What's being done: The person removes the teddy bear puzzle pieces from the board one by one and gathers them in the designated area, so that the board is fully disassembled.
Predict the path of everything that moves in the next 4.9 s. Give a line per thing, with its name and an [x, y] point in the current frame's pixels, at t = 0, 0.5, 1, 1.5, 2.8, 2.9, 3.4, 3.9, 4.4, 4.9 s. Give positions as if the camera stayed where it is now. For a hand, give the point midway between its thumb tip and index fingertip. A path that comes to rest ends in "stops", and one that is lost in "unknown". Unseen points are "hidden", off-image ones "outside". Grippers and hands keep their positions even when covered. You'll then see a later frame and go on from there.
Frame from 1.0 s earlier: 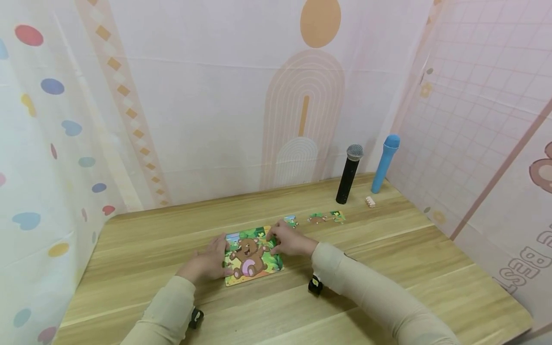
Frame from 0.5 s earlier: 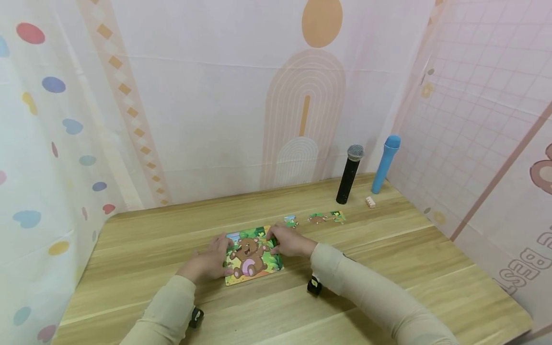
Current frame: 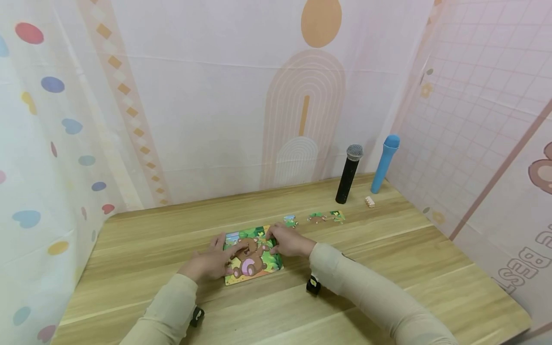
brown paw and green leaf puzzle piece: [267, 245] [264, 245] [265, 245] [265, 244] [268, 241] [269, 241] [279, 239] [289, 235] [301, 231] [314, 230]
right hand: [256, 246] [255, 245] [256, 246] [256, 246] [259, 241] [261, 241] [269, 238] [279, 233] [292, 228] [303, 227]

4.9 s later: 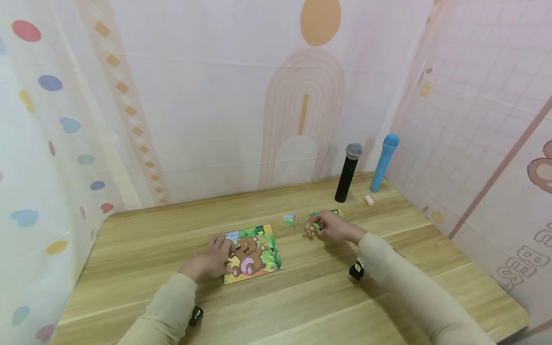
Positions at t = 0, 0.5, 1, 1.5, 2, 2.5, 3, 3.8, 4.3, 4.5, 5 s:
brown paw and green leaf puzzle piece: [313, 229] [327, 231] [341, 231] stops
right hand: [302, 226] [317, 228] [328, 230] [332, 230] [332, 226] [307, 219] [275, 228] [245, 246] [243, 246] stops

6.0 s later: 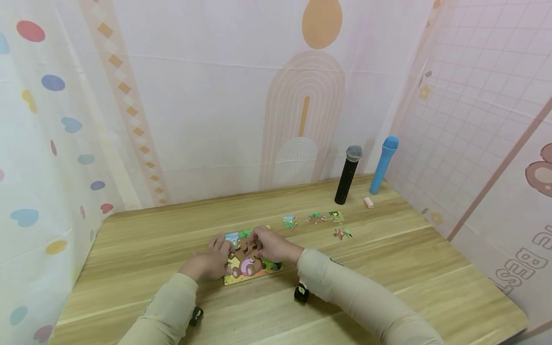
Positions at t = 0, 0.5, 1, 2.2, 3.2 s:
brown bear face puzzle piece: [249, 247] [250, 247] [255, 244] [281, 237] [302, 233]
right hand: [241, 248] [243, 248] [249, 246] [275, 239] [297, 233]

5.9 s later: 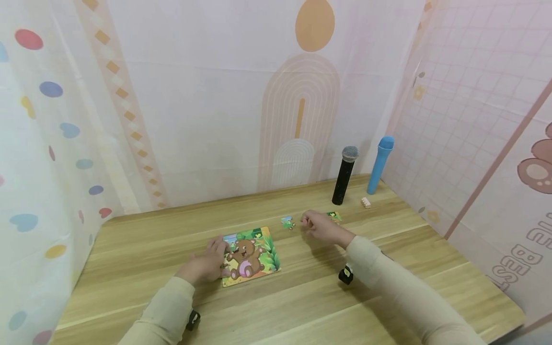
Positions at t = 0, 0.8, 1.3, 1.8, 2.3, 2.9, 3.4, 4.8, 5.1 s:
right hand: [294, 229] [244, 251] [234, 254] [233, 253] [231, 254] [228, 255] [228, 254] [229, 253] [233, 252]

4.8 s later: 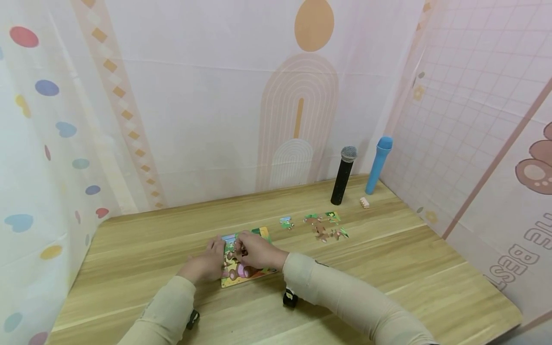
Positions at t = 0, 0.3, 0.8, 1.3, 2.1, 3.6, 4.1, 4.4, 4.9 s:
brown paw and yellow puzzle piece: [231, 256] [234, 255] [243, 252] [252, 247] [274, 242] [293, 238] stops
right hand: [227, 253] [231, 253] [240, 251] [250, 247] [271, 242] [282, 237] [260, 254] [257, 261] [256, 261]

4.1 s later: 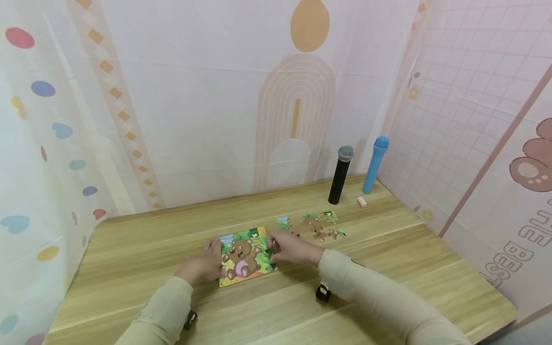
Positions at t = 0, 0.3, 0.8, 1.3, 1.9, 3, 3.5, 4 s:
green leafy corner puzzle piece: [265, 263] [265, 263] [264, 261] [264, 261] [265, 260] [279, 248] [298, 242] [313, 240]
right hand: [258, 254] [255, 261] [253, 261] [253, 260] [254, 260] [271, 248] [288, 242] [304, 239]

